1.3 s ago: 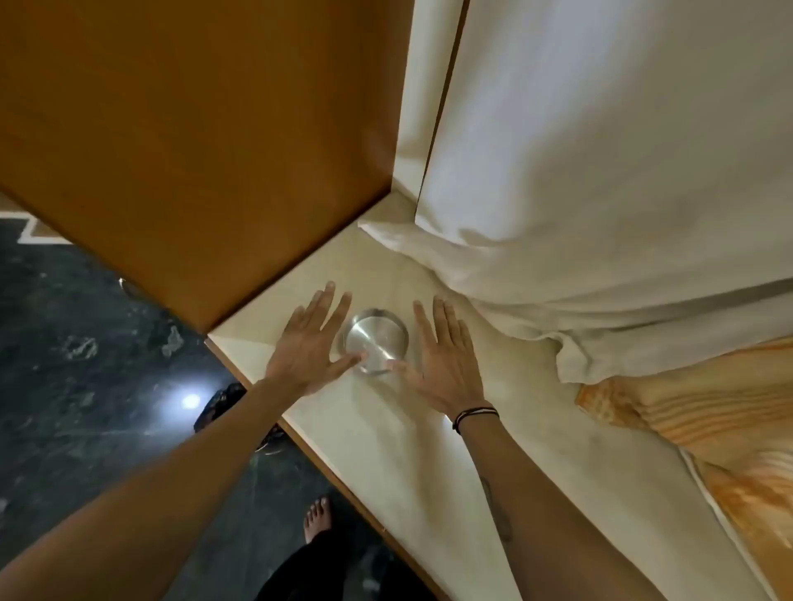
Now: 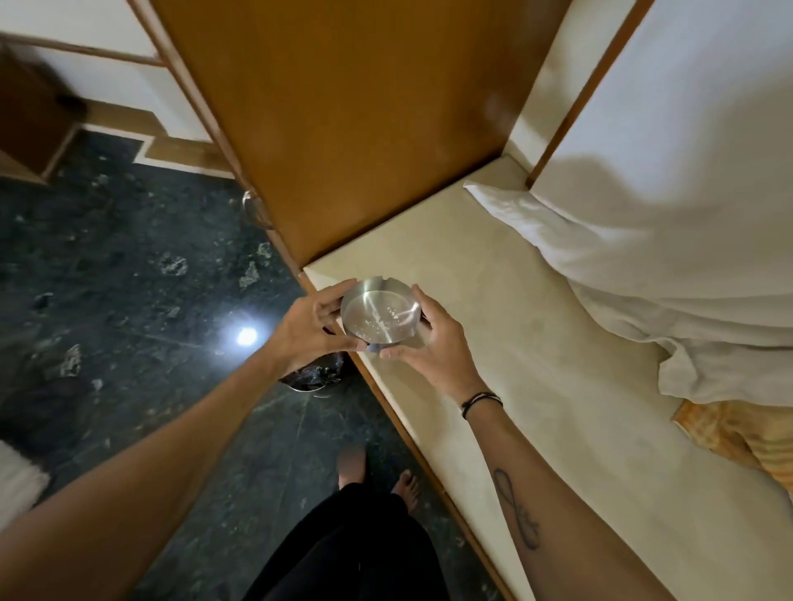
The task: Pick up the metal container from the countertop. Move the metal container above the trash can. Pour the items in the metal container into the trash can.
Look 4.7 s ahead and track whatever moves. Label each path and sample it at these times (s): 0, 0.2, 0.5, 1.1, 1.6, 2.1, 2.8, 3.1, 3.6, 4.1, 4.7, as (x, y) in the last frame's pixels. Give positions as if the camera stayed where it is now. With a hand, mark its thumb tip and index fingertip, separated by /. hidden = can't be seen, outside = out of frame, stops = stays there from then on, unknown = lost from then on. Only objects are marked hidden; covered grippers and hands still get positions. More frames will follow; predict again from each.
round steel ashtray: (380, 312) (332, 332) (284, 364) (277, 378) (296, 361) (298, 349) (310, 352) (304, 353) (306, 351) (301, 356) (309, 350)
left hand: (362, 353)/(362, 287) (316, 378)/(309, 308) (269, 409)/(259, 344) (260, 402)/(258, 362) (283, 369)/(282, 354) (290, 337)/(291, 343) (284, 340)/(292, 347) (284, 343)/(292, 346) (285, 343)/(296, 347) (282, 346)/(292, 351) (288, 345)/(300, 349)
right hand: (373, 352)/(405, 287) (328, 377)/(361, 303) (271, 403)/(306, 331) (277, 399)/(298, 365) (302, 363)/(308, 362) (307, 345)/(307, 349) (301, 360)/(304, 328) (306, 375)/(301, 340) (302, 379)/(298, 342) (301, 376)/(299, 340) (299, 384)/(290, 350)

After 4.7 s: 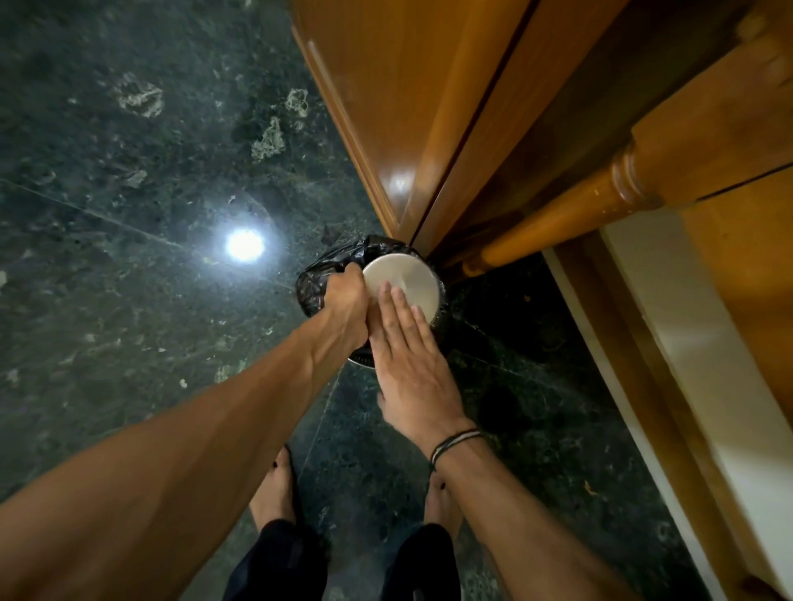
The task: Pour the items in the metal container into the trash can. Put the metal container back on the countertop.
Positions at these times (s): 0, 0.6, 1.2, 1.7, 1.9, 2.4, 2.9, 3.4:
round steel ashtray: (400, 292) (388, 302) (382, 301) hidden hidden hidden hidden hidden
left hand: (354, 275)/(376, 286) (349, 283)/(368, 294) (330, 269)/(349, 283) unknown
right hand: (377, 363)/(376, 289) (368, 356)/(389, 268) (393, 304)/(433, 274) unknown

